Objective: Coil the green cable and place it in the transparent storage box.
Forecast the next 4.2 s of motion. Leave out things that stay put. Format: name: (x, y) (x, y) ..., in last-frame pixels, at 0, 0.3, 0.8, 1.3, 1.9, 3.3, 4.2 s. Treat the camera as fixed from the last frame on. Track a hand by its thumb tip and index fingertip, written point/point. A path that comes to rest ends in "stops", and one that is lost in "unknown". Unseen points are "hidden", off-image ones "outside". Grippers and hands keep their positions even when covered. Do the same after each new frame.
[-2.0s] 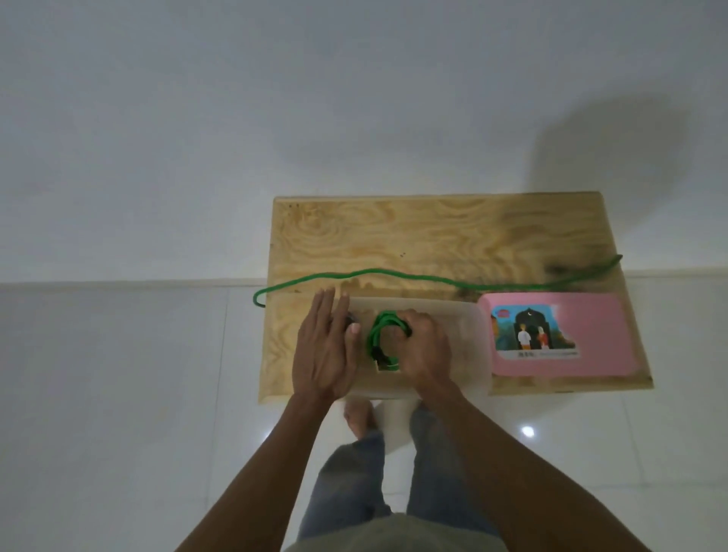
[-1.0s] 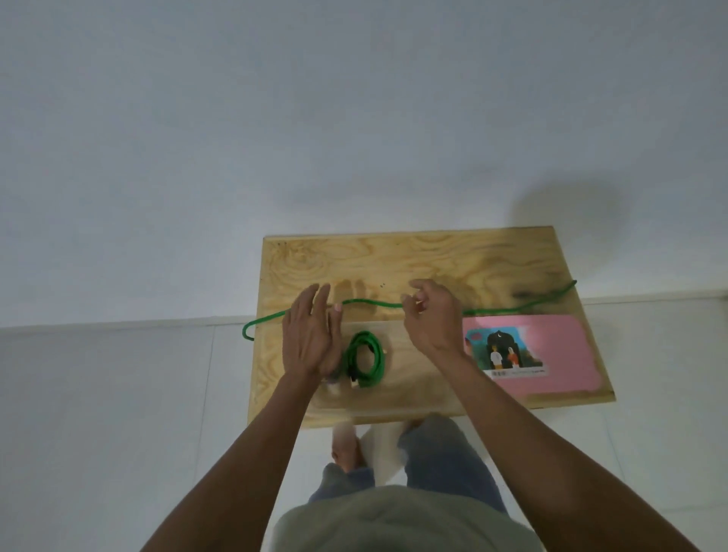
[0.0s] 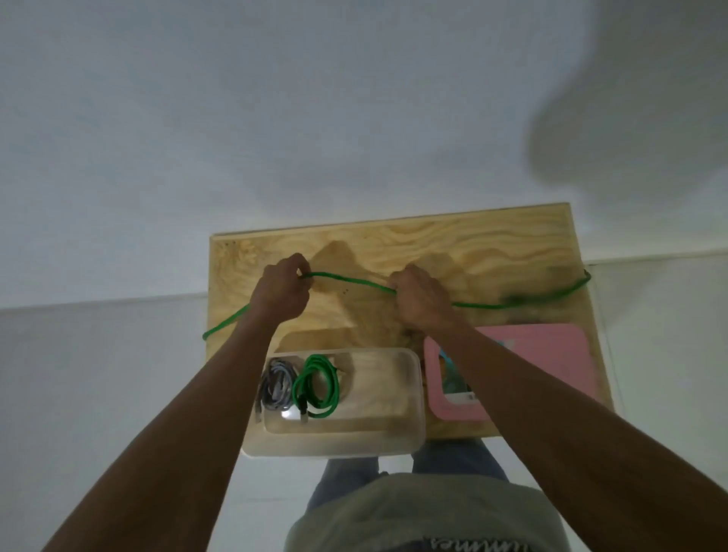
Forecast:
green cable: (375, 285) (310, 206) (142, 188) (240, 414) (426, 414) hidden hidden
left hand: (308, 279)/(306, 277) (232, 221)/(231, 264) (120, 156)/(175, 153) (208, 237)/(305, 265) (270, 129)/(353, 197) unknown
right hand: (402, 298)/(393, 290) (330, 204)/(339, 202) (182, 345)/(195, 271) (212, 132)/(218, 134) outside unknown

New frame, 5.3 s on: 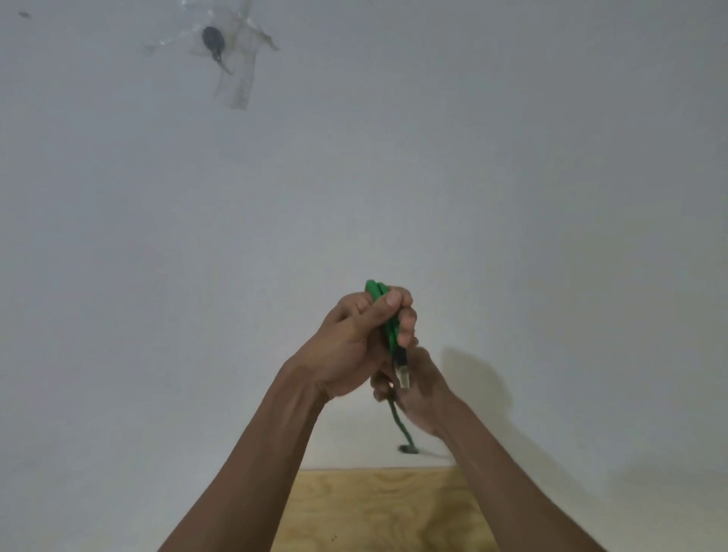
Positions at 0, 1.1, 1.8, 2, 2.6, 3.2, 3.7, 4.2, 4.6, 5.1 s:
green cable: (388, 321) (379, 352) (355, 369) (353, 359) (373, 370) (351, 358) (351, 363) (367, 355) (360, 373) (354, 373)
left hand: (401, 296)/(409, 310) (386, 312)/(403, 346) (368, 320)/(374, 374) (362, 309)/(359, 375) (347, 300)/(365, 361) (317, 316)/(324, 356) (325, 318)/(335, 357) (345, 310)/(354, 358) (379, 338)/(371, 361) (364, 335)/(356, 364)
right hand: (373, 353)/(372, 372) (376, 348)/(377, 359) (372, 348)/(384, 345) (363, 346)/(380, 351) (357, 335)/(374, 341) (361, 337)/(364, 339) (343, 350)/(361, 331) (362, 353)/(362, 338) (362, 366)/(359, 364) (354, 367)/(363, 372)

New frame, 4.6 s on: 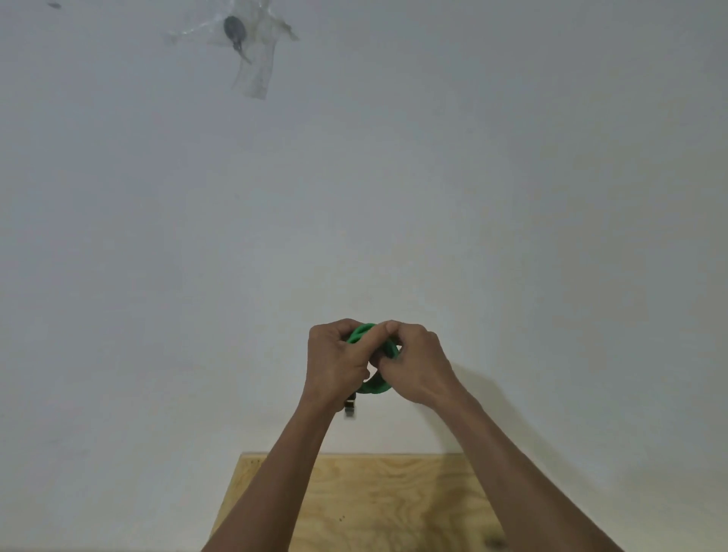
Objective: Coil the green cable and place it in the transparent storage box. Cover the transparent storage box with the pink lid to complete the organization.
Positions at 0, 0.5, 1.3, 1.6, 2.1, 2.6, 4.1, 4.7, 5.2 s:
green cable: (373, 355) (367, 355) (374, 358) (378, 363) (394, 394) (355, 500) outside stops
left hand: (391, 323)/(383, 345) (376, 319)/(368, 348) (365, 319)/(354, 365) (362, 316)/(367, 367) (360, 357)/(384, 401) (303, 453)/(314, 474) outside/(295, 521) outside outside
right hand: (374, 350)/(371, 348) (367, 350)/(374, 355) (375, 351)/(374, 334) (383, 359)/(386, 344) (400, 387)/(401, 369) (366, 483)/(369, 463) outside/(384, 545) outside outside

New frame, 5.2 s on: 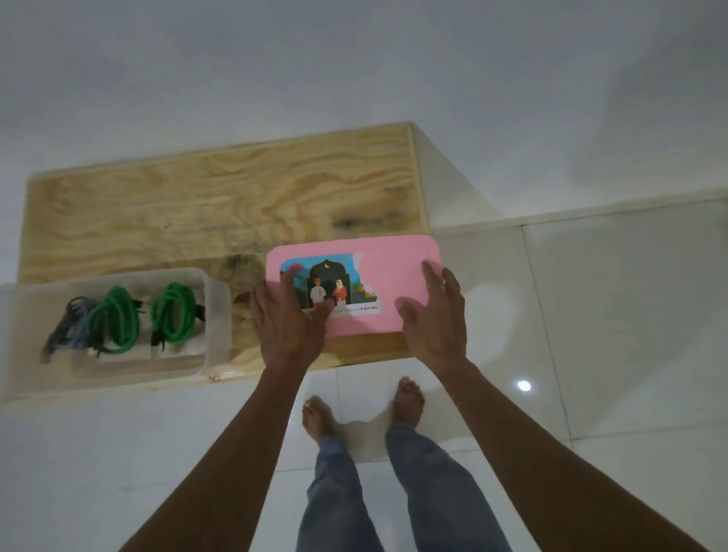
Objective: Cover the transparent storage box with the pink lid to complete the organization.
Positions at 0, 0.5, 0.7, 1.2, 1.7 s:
pink lid with picture sticker: (355, 286) (322, 268) (195, 278) (48, 331) (67, 343)
transparent storage box: (118, 332) (118, 332) (118, 332) (118, 332) (93, 400)
left hand: (330, 300)/(295, 269) (298, 269)/(227, 232) (173, 272)/(104, 240) (49, 338)/(12, 306) (75, 354)/(19, 311)
right hand: (403, 297)/(429, 260) (380, 267)/(423, 228) (266, 270)/(314, 223) (113, 327)/(167, 281) (135, 343)/(180, 296)

